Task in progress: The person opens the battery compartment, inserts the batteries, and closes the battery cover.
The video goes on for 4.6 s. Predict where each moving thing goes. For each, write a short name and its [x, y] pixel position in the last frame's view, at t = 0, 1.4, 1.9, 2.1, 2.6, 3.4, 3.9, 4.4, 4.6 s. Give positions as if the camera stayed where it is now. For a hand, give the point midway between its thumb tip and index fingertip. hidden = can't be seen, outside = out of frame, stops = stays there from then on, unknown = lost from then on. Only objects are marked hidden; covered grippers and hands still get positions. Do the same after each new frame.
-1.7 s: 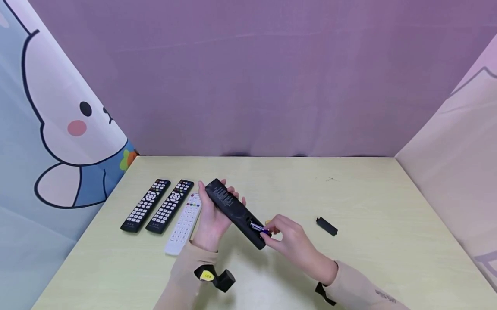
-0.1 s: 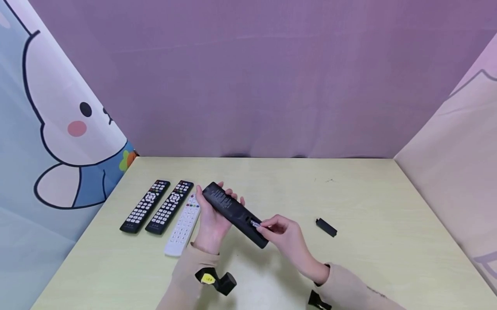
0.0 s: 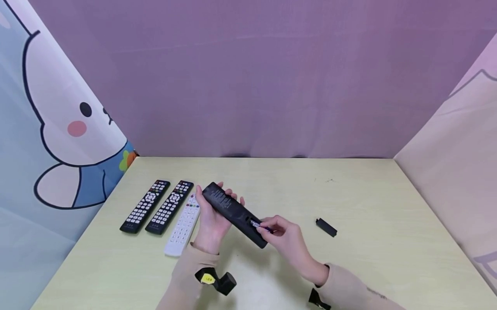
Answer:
black remote control with dark buttons: [235, 214] [231, 213] [232, 214] [232, 214] [233, 215] [235, 216] [233, 218] [224, 216] [224, 217]
blue and black battery: [260, 226] [256, 224] [255, 224] [255, 224] [254, 226] [255, 228] [253, 229] [245, 229] [244, 229]
left hand: [208, 185] [201, 183] [203, 184] [203, 184] [204, 185] [209, 185] [207, 186] [197, 186] [197, 185]
right hand: [258, 230] [261, 227] [261, 231] [261, 230] [258, 231] [257, 231] [255, 230] [268, 220] [269, 220]

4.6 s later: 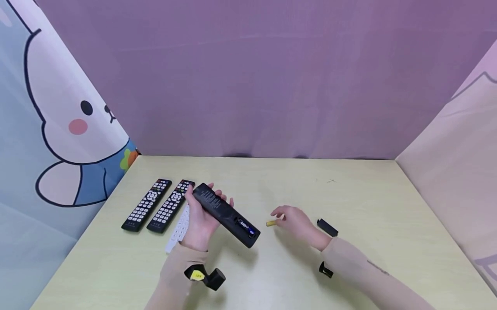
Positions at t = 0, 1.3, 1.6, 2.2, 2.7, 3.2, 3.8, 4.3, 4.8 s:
black remote control with dark buttons: [226, 215] [227, 217] [229, 217] [231, 217] [234, 217] stops
yellow battery: [272, 223] [274, 221] [274, 221] [271, 221] [262, 225] [258, 228] [257, 232] stops
left hand: [199, 183] [201, 184] [202, 185] [205, 185] [209, 185] stops
right hand: [272, 220] [272, 226] [270, 222] [267, 220] [257, 222] [253, 227] [247, 238] [251, 237] [251, 237]

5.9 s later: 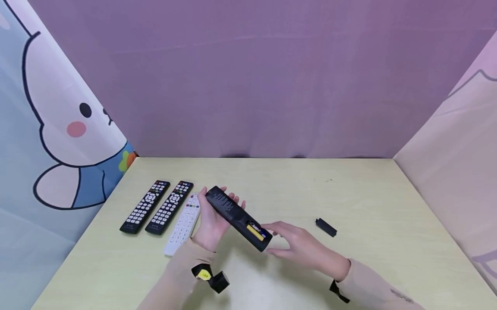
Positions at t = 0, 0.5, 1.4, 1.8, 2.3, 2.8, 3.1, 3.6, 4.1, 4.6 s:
blue and black battery: [259, 230] [254, 232] [248, 232] [249, 233] [251, 233] [254, 232] [256, 232] [258, 231] stops
yellow battery: [255, 232] [251, 234] [245, 236] [246, 235] [248, 236] [251, 235] [253, 235] [255, 235] [258, 235] [259, 234]
black battery cover: [326, 227] [325, 226] [324, 224] [323, 224] [319, 223] [300, 222] [292, 224] [282, 224] [275, 223] [269, 225]
right hand: [264, 240] [297, 225] [319, 224] [318, 224] [313, 224] [294, 219] [286, 220] [278, 217] [271, 218] [266, 222]

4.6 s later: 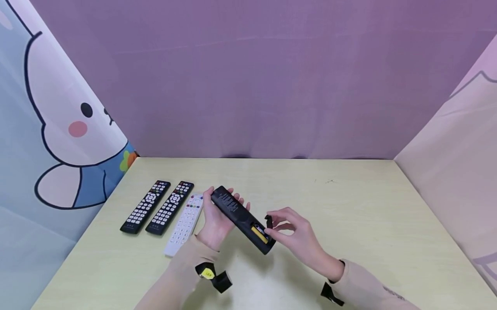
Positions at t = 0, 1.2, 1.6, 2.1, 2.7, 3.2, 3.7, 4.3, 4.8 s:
black remote control with dark buttons: [242, 220] [243, 220] [244, 219] [243, 218] [240, 217] [242, 217] [243, 215] [246, 212] [248, 211]
black battery cover: [269, 226] [264, 230] [264, 231] [263, 233] [260, 232] [261, 231] [263, 232] [266, 230] [266, 229]
left hand: [220, 187] [221, 187] [222, 186] [222, 186] [217, 185] [219, 184] [221, 179] [232, 185] [234, 188]
right hand: [266, 223] [259, 229] [257, 230] [256, 231] [256, 237] [258, 236] [258, 238] [260, 237] [262, 235]

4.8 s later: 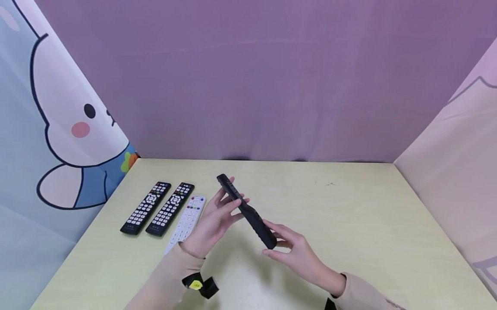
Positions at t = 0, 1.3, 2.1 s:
black remote control with dark buttons: [248, 212] [226, 216] [218, 223]
left hand: [235, 190] [230, 197] [226, 211]
right hand: [262, 236] [302, 223] [303, 224]

